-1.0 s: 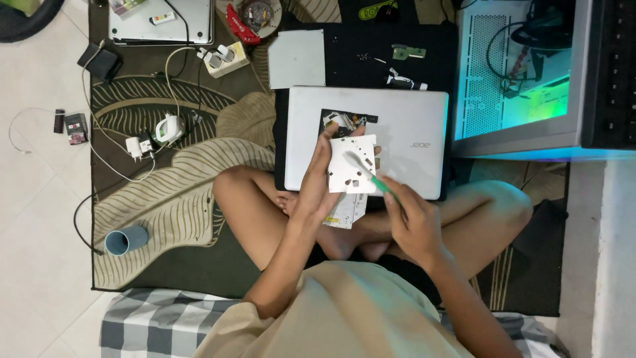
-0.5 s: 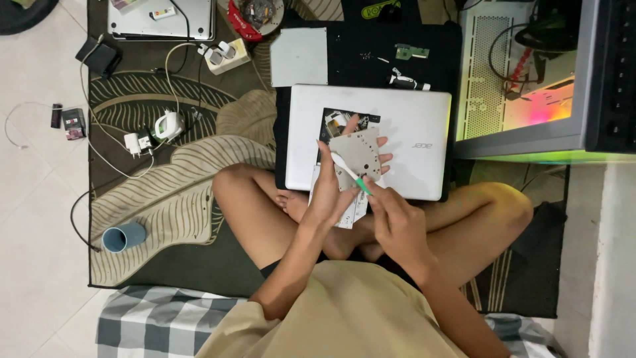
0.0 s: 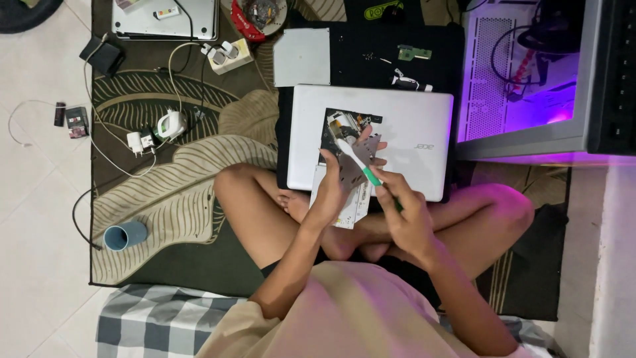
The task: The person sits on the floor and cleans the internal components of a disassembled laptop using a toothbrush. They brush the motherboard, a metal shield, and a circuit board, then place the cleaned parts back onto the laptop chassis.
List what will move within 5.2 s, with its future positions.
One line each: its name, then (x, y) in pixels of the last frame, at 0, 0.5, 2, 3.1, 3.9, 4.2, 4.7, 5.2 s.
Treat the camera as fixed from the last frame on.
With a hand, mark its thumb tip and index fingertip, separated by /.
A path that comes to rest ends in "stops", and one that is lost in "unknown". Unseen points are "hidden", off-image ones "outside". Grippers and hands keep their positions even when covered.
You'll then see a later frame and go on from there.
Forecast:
green and white toothbrush: (369, 174) (354, 193) (412, 154) stops
perforated metal shield plate: (356, 162) (343, 150) (328, 170) (396, 196) (346, 130) stops
left hand: (315, 150)/(366, 126) (295, 137)/(342, 113) (332, 190)/(316, 160) (369, 215)/(360, 210) (316, 128)/(316, 114) (320, 128)/(316, 112) stops
right hand: (383, 187)/(375, 172) (379, 198)/(370, 185) (419, 167)/(427, 162) (412, 195)/(418, 197) (364, 128)/(367, 129) stops

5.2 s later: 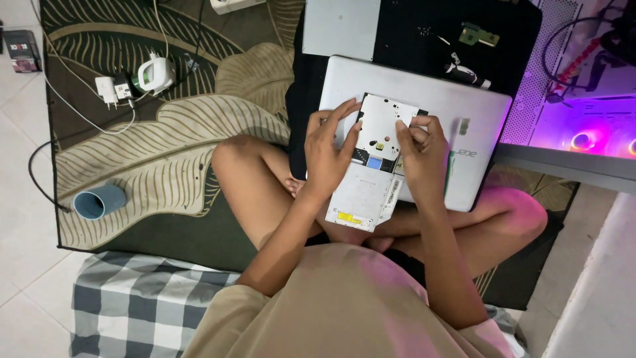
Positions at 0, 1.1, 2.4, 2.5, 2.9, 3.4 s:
left hand: (359, 123)/(356, 100) (371, 121)/(373, 91) (374, 120)/(364, 89) (375, 119)/(372, 91) (373, 120)/(377, 93) (363, 120)/(359, 90)
right hand: (403, 124)/(405, 123) (403, 124)/(415, 113) (409, 124)/(420, 112) (410, 123)/(421, 110) (411, 127)/(425, 111) (413, 139)/(426, 120)

